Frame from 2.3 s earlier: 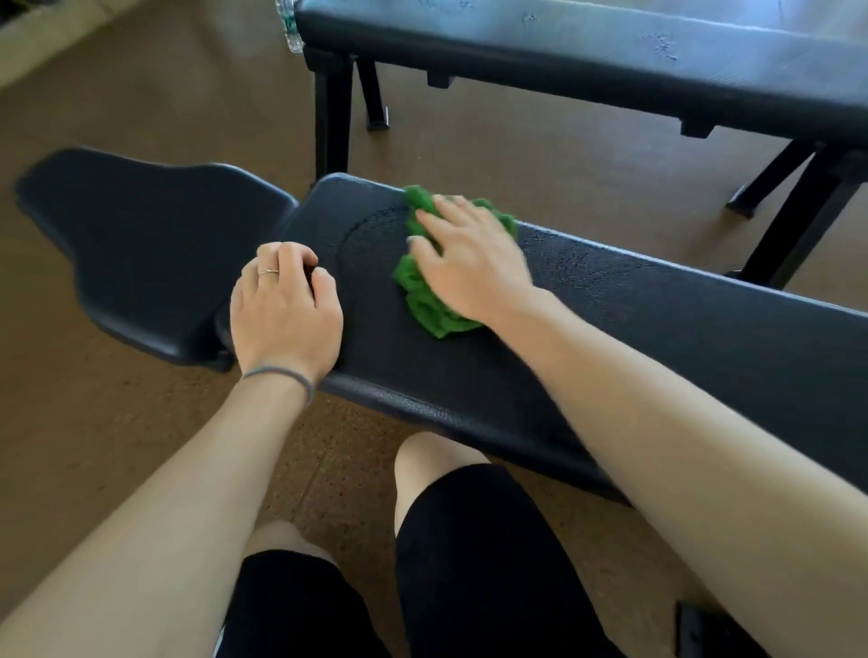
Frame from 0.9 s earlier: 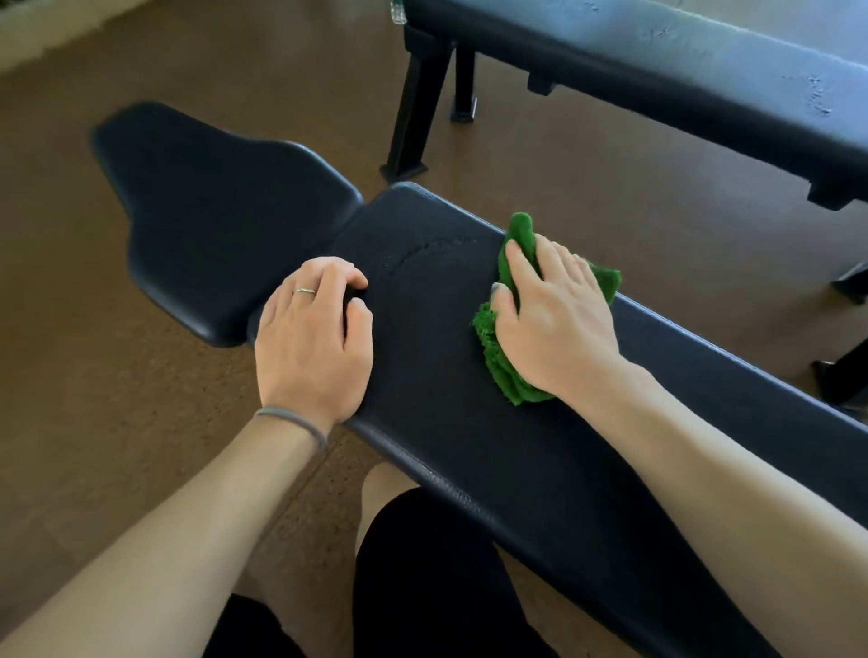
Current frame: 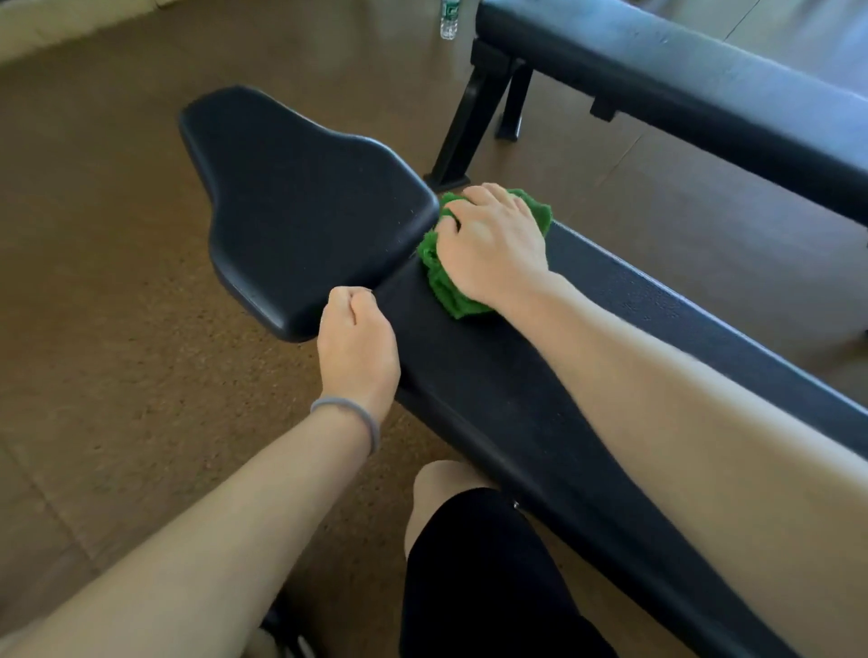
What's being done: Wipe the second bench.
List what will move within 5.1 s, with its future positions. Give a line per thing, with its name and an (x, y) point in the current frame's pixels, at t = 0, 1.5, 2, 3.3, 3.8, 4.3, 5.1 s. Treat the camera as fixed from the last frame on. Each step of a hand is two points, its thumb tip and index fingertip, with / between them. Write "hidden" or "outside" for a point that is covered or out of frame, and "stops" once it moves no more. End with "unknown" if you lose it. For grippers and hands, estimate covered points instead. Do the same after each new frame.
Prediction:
green cleaning cloth: (479, 254) (465, 390) (449, 381) (464, 290) (433, 286) (368, 261) (321, 183)
left hand: (354, 295)/(380, 297) (339, 279)/(382, 286) (314, 289)/(387, 304) (349, 312)/(372, 318) (355, 315)/(390, 329) (188, 162)/(175, 129) (185, 102)/(201, 98)
right hand: (451, 214)/(447, 221) (421, 416)/(415, 334) (441, 438)/(411, 350) (432, 270)/(430, 237) (407, 257)/(412, 276) (378, 200)/(374, 213) (291, 145)/(324, 120)

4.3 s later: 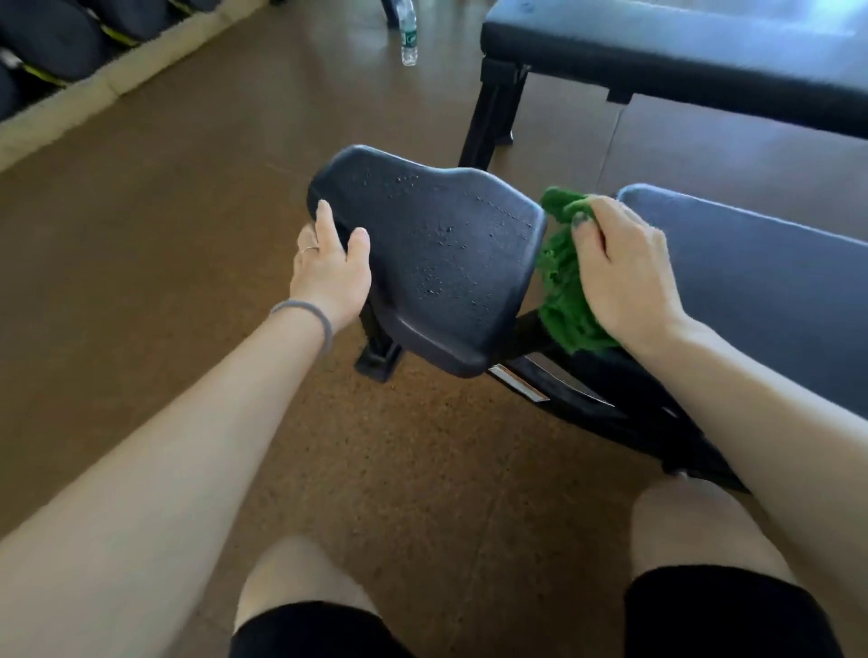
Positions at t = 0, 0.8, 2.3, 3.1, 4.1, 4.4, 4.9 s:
green cleaning cloth: (578, 275) (449, 219) (495, 278) (477, 322) (478, 331) (483, 265) (434, 209)
left hand: (356, 228)/(321, 201) (316, 173)/(315, 167) stops
right hand: (589, 216)/(571, 229) (420, 190)/(434, 159) (505, 240)/(536, 231) (482, 266)/(529, 261) (492, 267)/(537, 269) (460, 221)/(496, 210) (385, 174)/(387, 144)

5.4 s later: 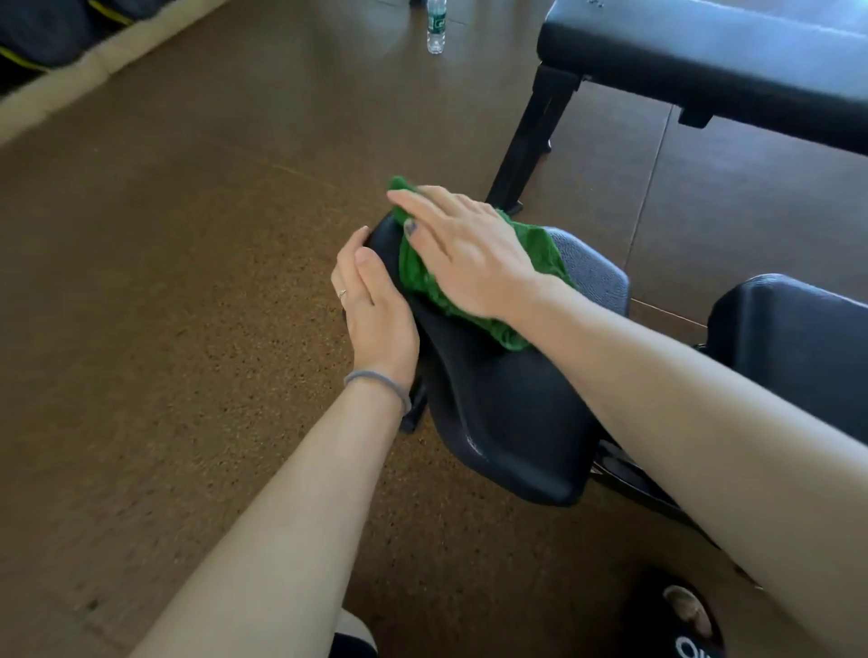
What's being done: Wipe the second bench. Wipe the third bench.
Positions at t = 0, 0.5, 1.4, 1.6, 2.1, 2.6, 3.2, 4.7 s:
green cleaning cloth: (479, 267) (554, 290) (430, 272) (487, 269) (507, 379) (483, 276) outside outside
left hand: (358, 252)/(364, 229) (359, 254)/(366, 229) (322, 269)/(362, 264) (360, 271)/(362, 269) (384, 267)/(352, 260) (371, 263)/(388, 265) outside outside
right hand: (413, 223)/(396, 204) (519, 220)/(514, 216) (360, 227)/(379, 252) (445, 188)/(456, 242) (438, 354)/(434, 287) (442, 197)/(439, 220) outside outside

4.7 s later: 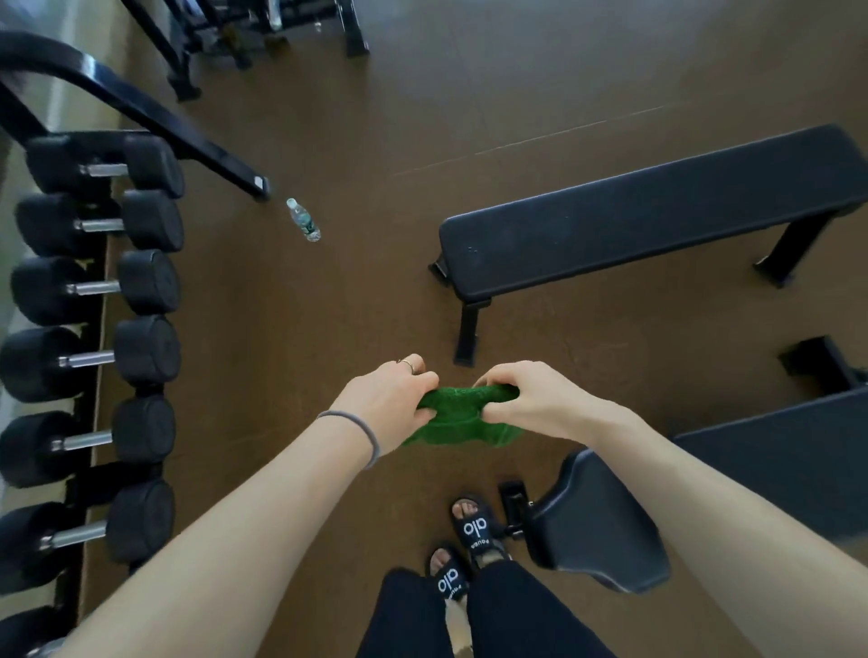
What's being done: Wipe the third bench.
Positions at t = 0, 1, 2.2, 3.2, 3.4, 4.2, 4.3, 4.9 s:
green cleaning cloth: (464, 415) (464, 136) (470, 241) (462, 239) (457, 227) (448, 240) (451, 257) (447, 230)
left hand: (433, 401)/(431, 385) (441, 138)/(456, 119) (488, 248)/(482, 230) (480, 244)/(483, 232) (473, 223)/(474, 211) (451, 236)/(441, 224) (455, 254)/(442, 242) (447, 225)/(437, 215)
right hand: (485, 410)/(476, 402) (476, 157)/(479, 138) (510, 254)/(512, 242) (511, 251)/(514, 241) stops

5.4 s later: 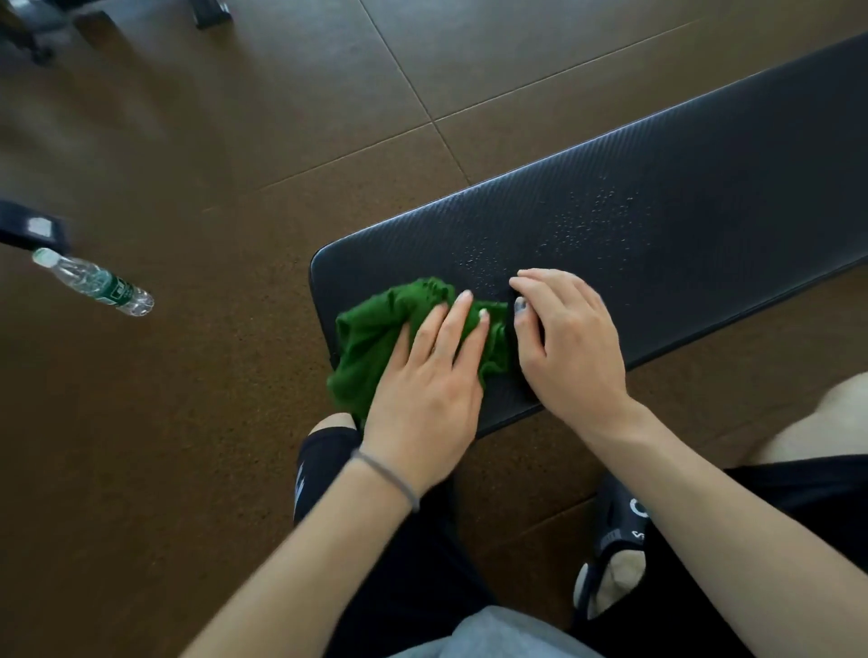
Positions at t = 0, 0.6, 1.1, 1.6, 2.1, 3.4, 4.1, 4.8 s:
green cleaning cloth: (411, 349) (469, 342) (450, 366) (444, 365) (485, 348) (548, 209) (605, 297) (593, 296)
left hand: (470, 373)/(474, 321) (517, 380)/(535, 333) (484, 423)/(513, 371) (467, 429)/(504, 376) (526, 407)/(546, 349) (603, 225)/(600, 182) (660, 342)/(663, 288) (645, 326)/(649, 279)
right hand: (529, 297)/(521, 277) (607, 273)/(604, 261) (610, 276)/(606, 265) (618, 280)/(607, 266) (620, 285)/(605, 267) (698, 231)/(678, 237) (752, 229)/(737, 249) (747, 222)/(740, 246)

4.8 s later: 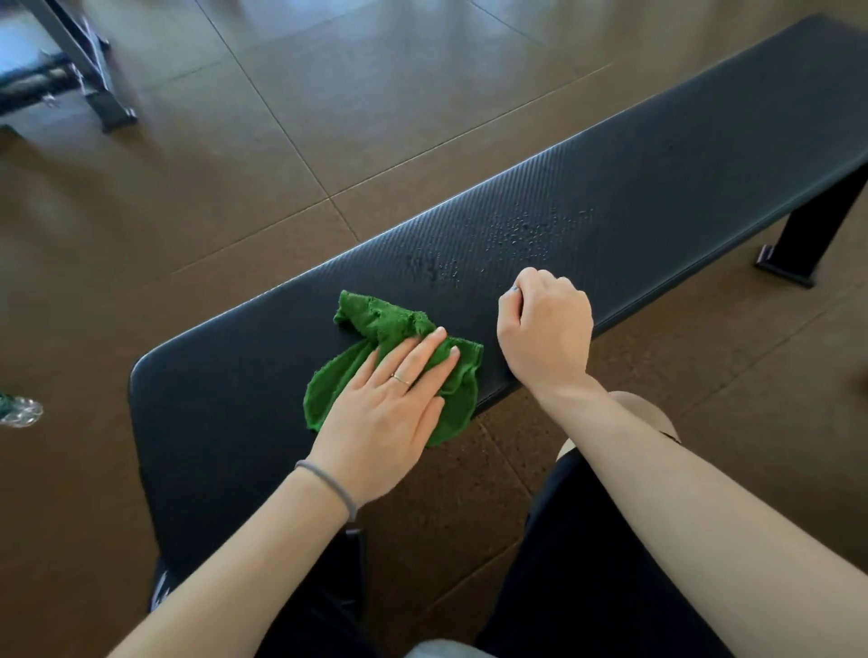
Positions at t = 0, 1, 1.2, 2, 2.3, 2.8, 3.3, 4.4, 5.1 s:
green cleaning cloth: (392, 373) (406, 284) (393, 353) (391, 307) (412, 256) (415, 234) (475, 333) (509, 303) (492, 283)
left hand: (438, 396)/(447, 348) (450, 301)/(448, 264) (441, 380)/(446, 334) (434, 324)/(445, 285) (456, 263)/(461, 229) (450, 227)/(448, 198) (526, 333)/(498, 303) (551, 321)/(538, 281) (534, 297)/(522, 263)
right hand: (522, 287)/(522, 309) (528, 289)/(527, 308) (525, 290)/(524, 310) (523, 286)/(524, 306) (525, 286)/(522, 306) (550, 219)/(555, 242) (548, 219)/(553, 244) (605, 202)/(609, 225) (603, 208)/(609, 228)

